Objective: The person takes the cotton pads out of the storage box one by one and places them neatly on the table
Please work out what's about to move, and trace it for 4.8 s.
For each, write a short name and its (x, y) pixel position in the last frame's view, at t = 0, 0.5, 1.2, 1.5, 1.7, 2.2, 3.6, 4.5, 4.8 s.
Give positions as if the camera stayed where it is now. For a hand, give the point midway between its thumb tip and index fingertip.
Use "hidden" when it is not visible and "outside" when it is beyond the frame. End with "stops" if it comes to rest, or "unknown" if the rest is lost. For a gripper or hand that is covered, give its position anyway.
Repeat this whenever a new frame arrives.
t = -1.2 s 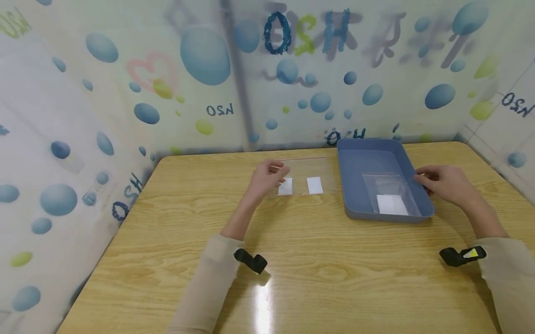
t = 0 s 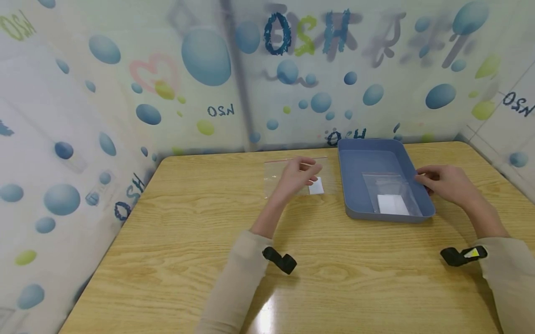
left hand: (314, 164) (326, 165) (347, 171) (354, 174) (359, 175) (364, 179) (378, 188) (379, 180) (378, 178)

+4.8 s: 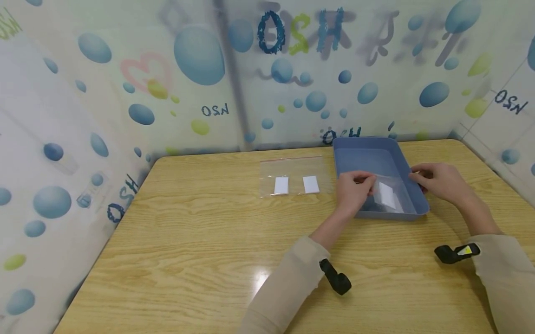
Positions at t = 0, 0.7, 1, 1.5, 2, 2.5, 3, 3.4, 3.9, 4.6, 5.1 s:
clear zip bag with white cotton pad: (387, 193) (369, 184) (361, 182) (347, 178) (329, 175) (310, 173) (290, 172) (276, 171) (262, 172) (250, 174) (245, 177)
left hand: (372, 176) (352, 168) (344, 166) (330, 163) (312, 160) (293, 159) (274, 159) (259, 159) (246, 159) (234, 162) (229, 167)

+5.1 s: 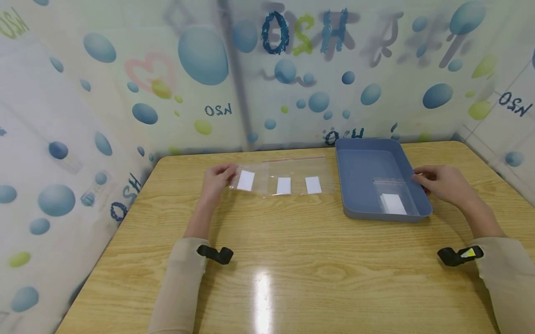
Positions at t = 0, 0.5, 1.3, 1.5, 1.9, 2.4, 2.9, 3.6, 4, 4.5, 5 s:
left hand: (232, 166) (229, 171) (224, 177) (224, 178) (224, 178) (222, 173) (228, 170) (251, 167) (264, 168) (283, 169) (309, 169)

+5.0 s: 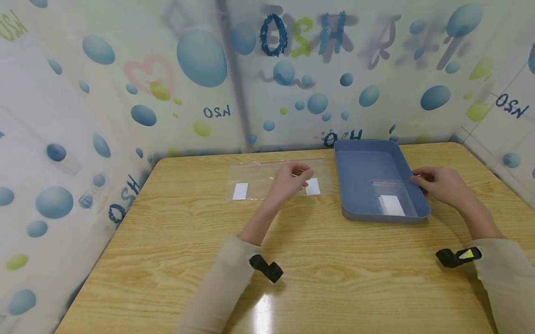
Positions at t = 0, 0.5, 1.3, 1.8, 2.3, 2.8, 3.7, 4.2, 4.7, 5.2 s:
clear zip bag with white cotton pad: (390, 199) (390, 199) (390, 199) (390, 199) (390, 199) (392, 199) (393, 196) (393, 195) (390, 190) (388, 185)
left hand: (308, 171) (328, 173) (355, 177) (363, 178) (372, 185) (377, 194) (383, 193) (382, 194) (380, 187) (378, 181)

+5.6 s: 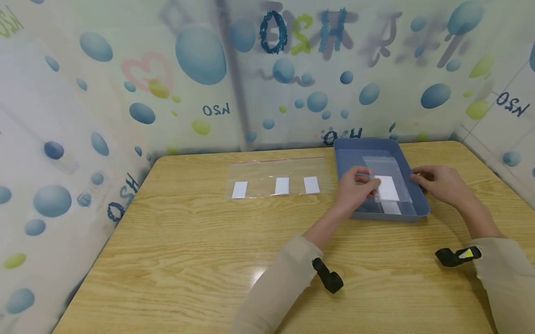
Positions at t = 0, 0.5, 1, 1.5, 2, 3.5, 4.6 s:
clear zip bag with white cotton pad: (385, 181) (369, 178) (353, 176) (339, 175) (321, 174) (259, 174) (221, 175)
left hand: (373, 178) (358, 175) (341, 172) (326, 172) (308, 171) (247, 171) (209, 171)

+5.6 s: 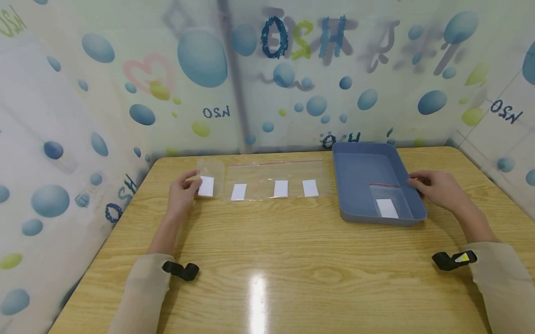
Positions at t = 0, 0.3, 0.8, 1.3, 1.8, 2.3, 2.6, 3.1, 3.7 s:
left hand: (195, 175) (196, 176) (197, 177) (197, 179) (195, 179) (193, 178) (194, 174) (207, 170) (227, 166)

